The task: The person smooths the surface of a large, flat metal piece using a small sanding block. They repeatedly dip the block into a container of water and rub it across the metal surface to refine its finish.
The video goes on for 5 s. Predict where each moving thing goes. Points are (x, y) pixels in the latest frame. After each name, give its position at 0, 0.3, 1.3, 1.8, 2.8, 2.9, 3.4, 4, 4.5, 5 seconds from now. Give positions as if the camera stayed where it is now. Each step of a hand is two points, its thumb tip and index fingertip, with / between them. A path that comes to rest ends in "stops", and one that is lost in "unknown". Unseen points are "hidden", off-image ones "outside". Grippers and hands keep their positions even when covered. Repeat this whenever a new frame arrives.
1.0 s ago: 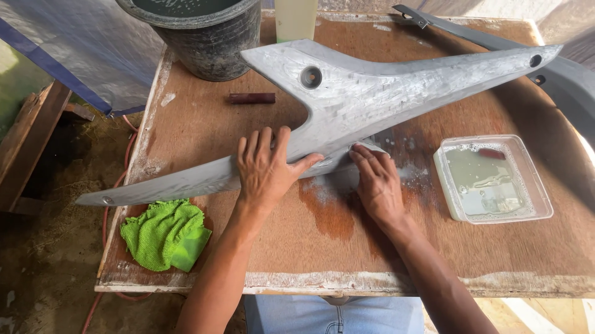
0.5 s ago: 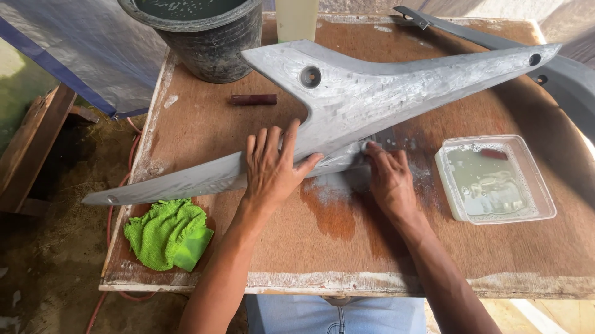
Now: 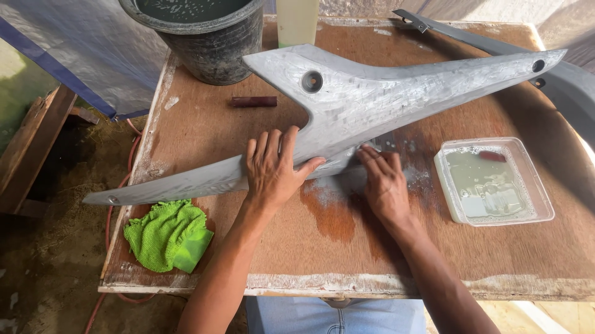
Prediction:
small dark red sanding block: (363, 148) (364, 149) (363, 150) (362, 153) (351, 157) (362, 156) (380, 151) (369, 153) (360, 155) (358, 156)
right hand: (372, 166)/(357, 153) (370, 165)/(356, 152) (373, 166)/(356, 153) (374, 170)/(356, 155) (365, 180)/(346, 163) (374, 179)/(357, 161) (388, 171)/(376, 153) (374, 171)/(360, 155) (366, 177)/(353, 158) (365, 179)/(353, 159)

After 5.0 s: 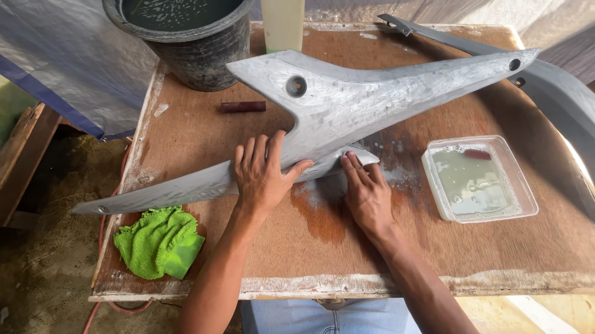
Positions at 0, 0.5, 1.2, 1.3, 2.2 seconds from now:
small dark red sanding block: (348, 156) (352, 157) (364, 154) (346, 156) (342, 157)
right hand: (356, 179)/(343, 159) (359, 180)/(350, 160) (365, 174)/(359, 157) (353, 177)/(341, 160) (351, 179)/(338, 162)

